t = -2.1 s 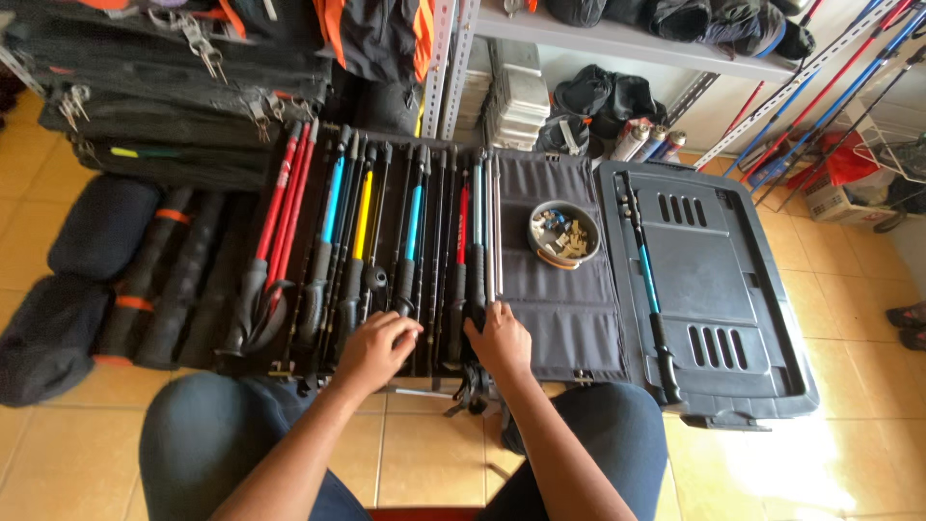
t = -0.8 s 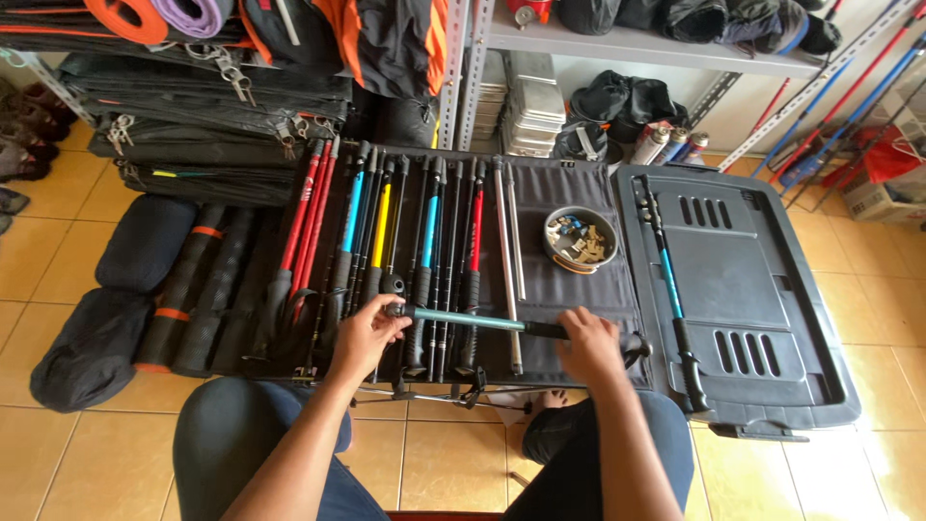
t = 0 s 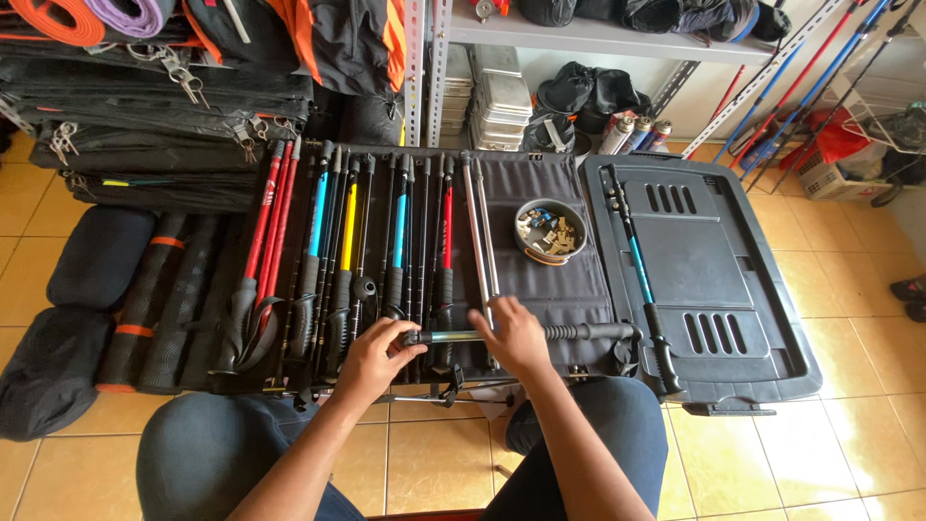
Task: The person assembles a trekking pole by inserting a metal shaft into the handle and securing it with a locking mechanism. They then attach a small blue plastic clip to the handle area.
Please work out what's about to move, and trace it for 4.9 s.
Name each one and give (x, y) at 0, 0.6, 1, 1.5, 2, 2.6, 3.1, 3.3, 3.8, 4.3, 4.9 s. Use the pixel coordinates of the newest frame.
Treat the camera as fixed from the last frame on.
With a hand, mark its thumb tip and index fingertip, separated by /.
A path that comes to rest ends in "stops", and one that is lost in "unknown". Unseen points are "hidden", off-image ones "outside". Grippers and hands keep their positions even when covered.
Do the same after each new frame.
teal trekking pole handle section with black grip: (527, 334) (524, 337) (533, 320) (530, 343) (529, 341) (531, 342) (533, 342) (531, 342) (556, 332) stops
silver middle shaft with black clamp: (479, 258) (474, 251) (459, 204) (420, 230) (347, 284) (332, 316) (324, 324) (311, 329) (287, 316) (275, 315) (275, 317)
left hand: (423, 349)/(418, 329) (423, 354)/(420, 333) (422, 352)/(425, 332) (419, 351)/(423, 335) (419, 347)/(418, 325) (420, 331)/(423, 305) (408, 330)/(418, 316) (407, 334)/(426, 317) (370, 322)/(397, 306) (358, 326)/(386, 308) (362, 325)/(384, 309)
right hand: (472, 319)/(490, 313) (475, 319)/(489, 321) (476, 305)/(487, 307) (491, 307)/(489, 303) (462, 323)/(462, 313) (455, 331)/(456, 318) (455, 335)/(459, 323) (449, 338)/(453, 324) (482, 332)/(472, 316) (498, 329)/(487, 312) (487, 331)/(484, 313)

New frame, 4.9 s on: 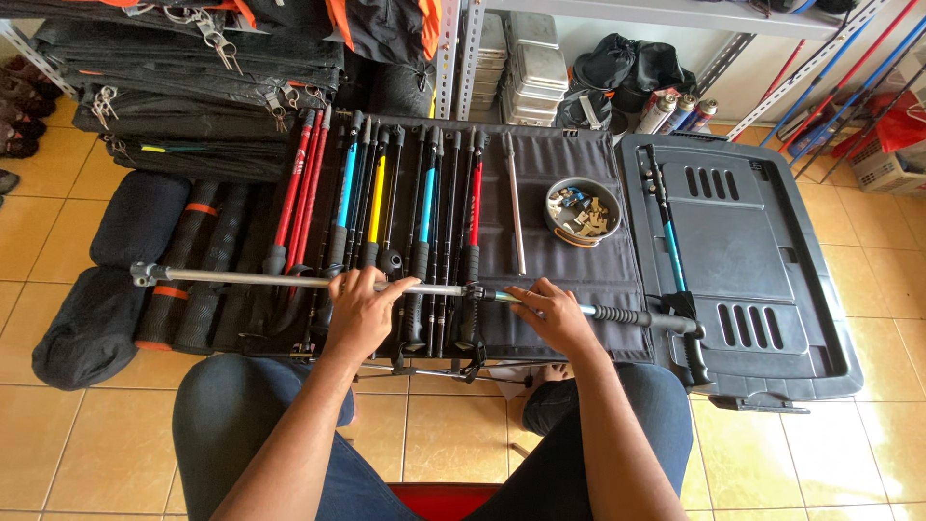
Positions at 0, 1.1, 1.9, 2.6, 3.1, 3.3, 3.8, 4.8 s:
silver middle shaft with black clamp: (304, 282) (308, 280) (309, 288) (311, 292) (325, 299) (309, 289) stops
left hand: (387, 296)/(410, 281) (394, 302)/(419, 290) (400, 307)/(425, 291) (403, 305)/(426, 292) (427, 307)/(426, 298) (429, 309)/(428, 297) (426, 311)/(424, 303) (438, 305)/(434, 298)
right hand: (513, 308)/(510, 290) (507, 312)/(501, 295) (503, 311)/(501, 296) stops

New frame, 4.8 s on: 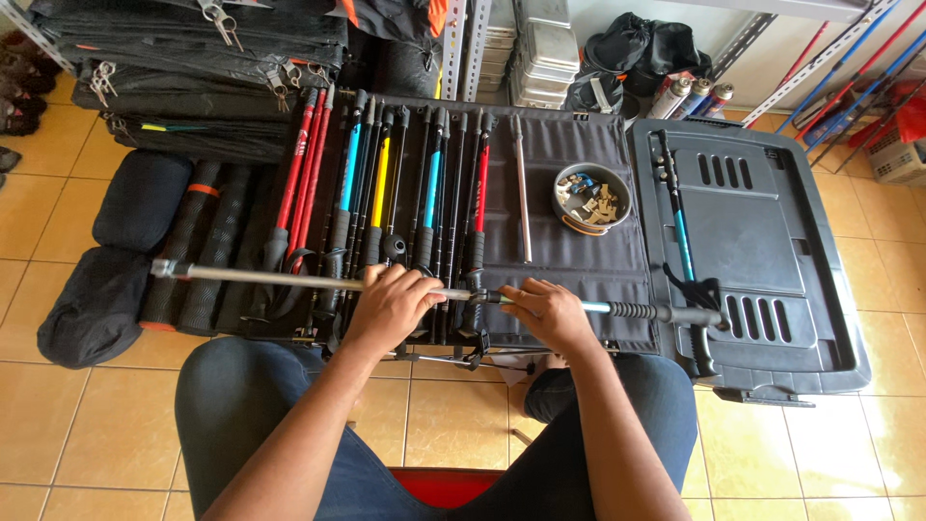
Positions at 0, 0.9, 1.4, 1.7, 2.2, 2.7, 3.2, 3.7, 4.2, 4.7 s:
teal trekking pole handle section with black grip: (600, 307) (603, 312) (605, 321) (599, 319) (600, 326) (603, 314) (600, 318) stops
silver middle shaft with black clamp: (315, 282) (320, 271) (333, 251) (326, 253) (324, 244) (327, 256) (328, 243) (327, 250) stops
left hand: (442, 294)/(437, 287) (430, 291)/(434, 278) (375, 256)/(380, 244) (363, 255)/(367, 254) (349, 241)/(356, 233) (349, 248)/(353, 250) (346, 245)/(347, 237) (346, 245)/(358, 247) stops
right hand: (503, 307)/(500, 290) (511, 307)/(509, 289) (512, 304)/(510, 290) (500, 304)/(504, 296) (502, 304)/(505, 293) (496, 300)/(499, 286) (505, 300)/(509, 287) (499, 305)/(505, 293) (493, 284)/(494, 290) (490, 303)/(498, 291)

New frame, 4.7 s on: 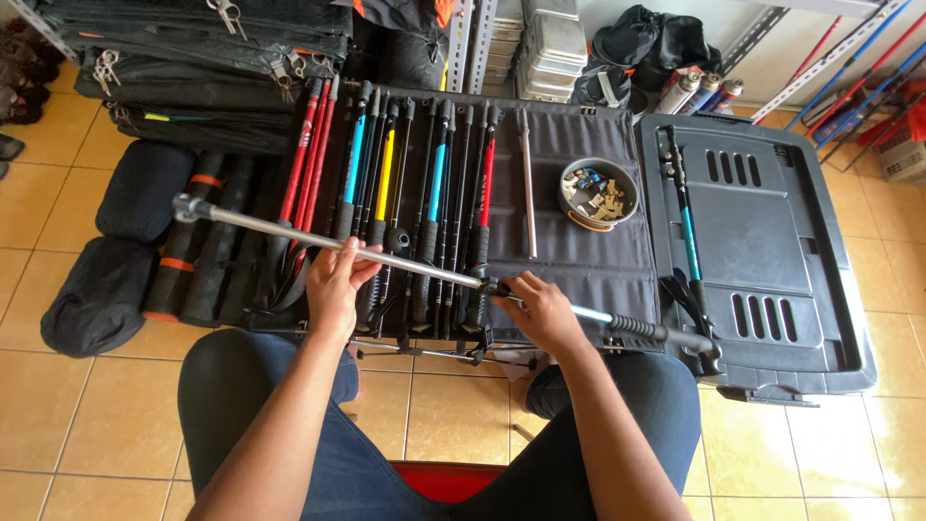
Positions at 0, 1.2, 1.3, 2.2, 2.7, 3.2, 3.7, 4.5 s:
teal trekking pole handle section with black grip: (602, 317) (614, 316) (613, 315) (616, 307) (616, 312) (619, 316) (626, 316) (623, 323)
silver middle shaft with black clamp: (328, 243) (363, 250) (360, 250) (380, 265) (390, 259) (413, 255) (425, 264) (431, 276)
left hand: (352, 240)/(358, 241) (358, 242)/(362, 238) (357, 243)/(359, 238) (370, 251)/(380, 251) (353, 240)/(353, 244) (346, 237)/(338, 226) (335, 238)/(337, 237) (357, 246)/(362, 222)
right hand: (494, 299)/(502, 287) (513, 301)/(518, 284) (510, 300)/(515, 284) (505, 298)/(509, 280) (509, 297)/(514, 279) (516, 299)/(520, 279) (522, 300)/(526, 280) (516, 306)/(516, 288)

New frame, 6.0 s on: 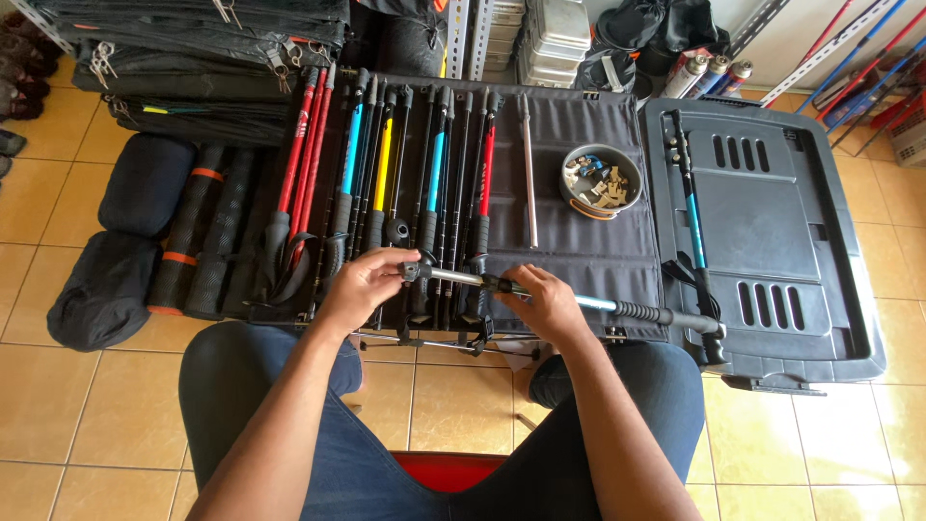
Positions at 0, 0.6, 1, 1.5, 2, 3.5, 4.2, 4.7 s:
teal trekking pole handle section with black grip: (608, 305) (598, 306) (597, 306) (593, 309) (592, 306) (588, 307) (586, 307) (613, 302)
silver middle shaft with black clamp: (446, 275) (451, 291) (452, 288) (448, 286) (448, 285) (459, 289) (460, 294) (473, 271)
thin silver lower shaft with dark tip: (530, 171) (530, 171) (530, 171) (530, 171) (530, 171) (441, 191) (367, 275) (337, 263)
left hand: (399, 282)/(417, 256) (454, 303)/(453, 281) (457, 299)/(457, 275) (455, 296)/(454, 280) (458, 302)/(457, 268) (447, 291)/(447, 265) (432, 283)/(450, 271) (399, 268)/(426, 252)
right hand: (499, 296)/(505, 281) (482, 305)/(487, 291) (484, 302)/(487, 287) (479, 301)/(483, 285) (479, 300)/(482, 283) (503, 281)/(505, 276) (479, 308)/(486, 285) (504, 287)/(506, 267)

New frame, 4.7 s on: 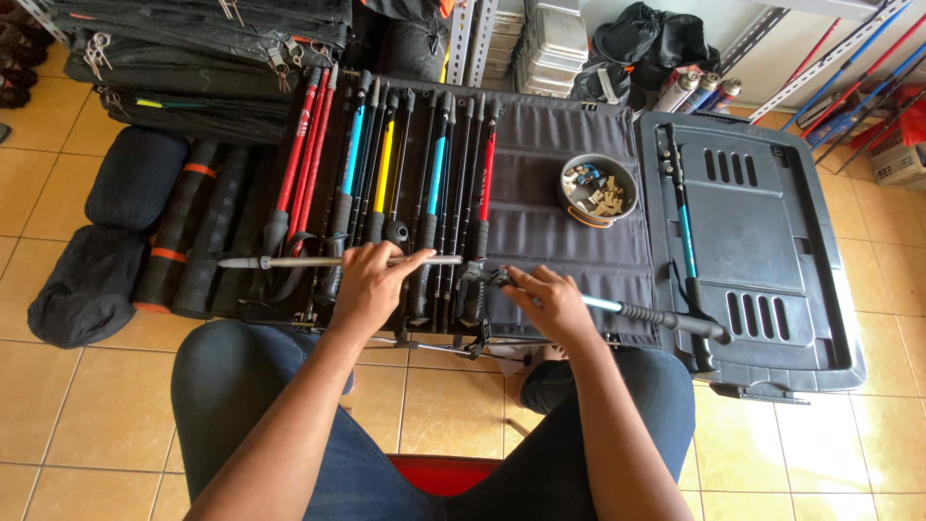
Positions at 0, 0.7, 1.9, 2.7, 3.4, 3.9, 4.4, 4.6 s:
teal trekking pole handle section with black grip: (612, 307) (616, 300) (615, 303) (615, 306) (614, 328) (620, 322) (629, 324) (627, 327)
silver middle shaft with black clamp: (475, 274) (478, 275) (476, 287) (476, 285) (470, 292) (474, 291) (481, 295) (480, 297)
thin silver lower shaft with dark tip: (340, 262) (342, 257) (344, 269) (342, 264) (339, 260) (348, 266) (355, 272) (356, 275)
left hand: (400, 268)/(428, 254) (406, 273)/(435, 261) (412, 284)/(437, 273) (434, 283)/(433, 273) (428, 286)/(429, 276) (438, 287)/(439, 278) (433, 291)/(432, 285) (434, 293)/(431, 285)
right hand: (505, 290)/(507, 270) (512, 291)/(513, 270) (509, 300)/(509, 281) (510, 298)/(513, 281) (502, 311)/(502, 297) (505, 308)/(510, 294) (505, 311)/(520, 303) (502, 313)/(520, 308)

